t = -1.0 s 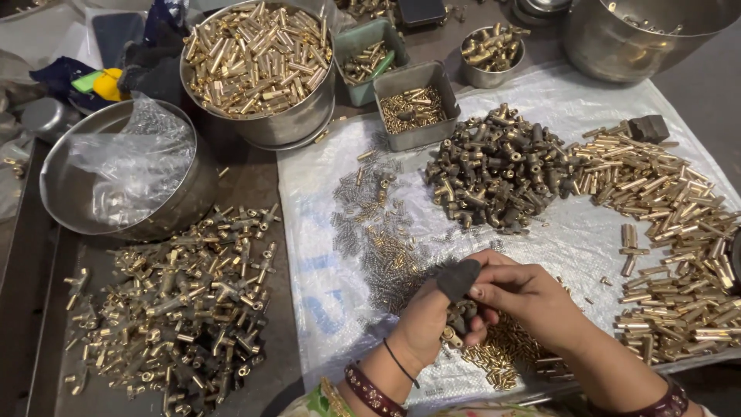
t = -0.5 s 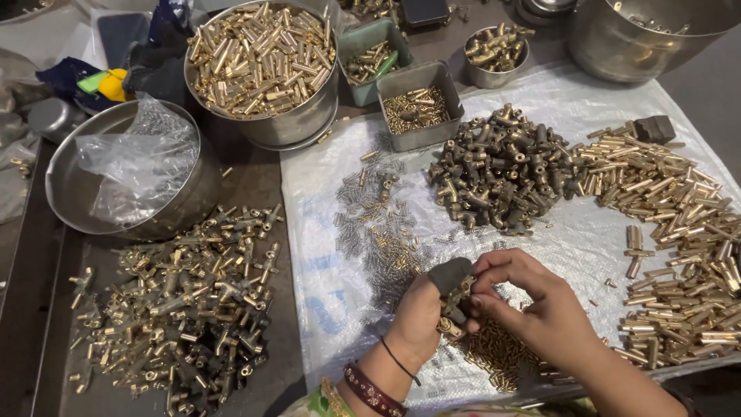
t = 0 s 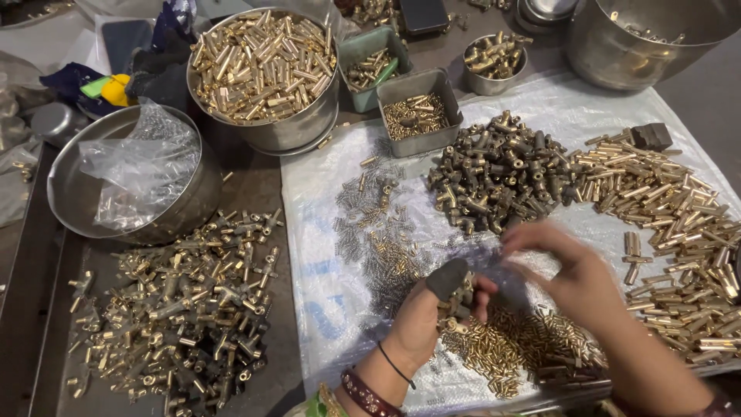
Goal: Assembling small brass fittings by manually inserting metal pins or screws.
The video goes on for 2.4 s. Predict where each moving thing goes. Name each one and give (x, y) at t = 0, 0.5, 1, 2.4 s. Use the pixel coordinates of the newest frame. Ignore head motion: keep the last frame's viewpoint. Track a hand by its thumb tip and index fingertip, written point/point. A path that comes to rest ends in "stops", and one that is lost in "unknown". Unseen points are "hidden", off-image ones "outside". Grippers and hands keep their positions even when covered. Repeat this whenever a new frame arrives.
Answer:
bunch of dark brass fittings: (459, 303) (444, 295) (452, 284) (462, 305)
single brass fitting: hidden hidden (550, 273) (483, 298)
left hand: (452, 265)/(483, 284) (473, 290)/(480, 289) (477, 297)/(482, 282) (482, 316)/(501, 300)
right hand: (512, 273)/(506, 254) (548, 222)/(541, 203) (518, 274)/(520, 263) (624, 247)/(633, 238)

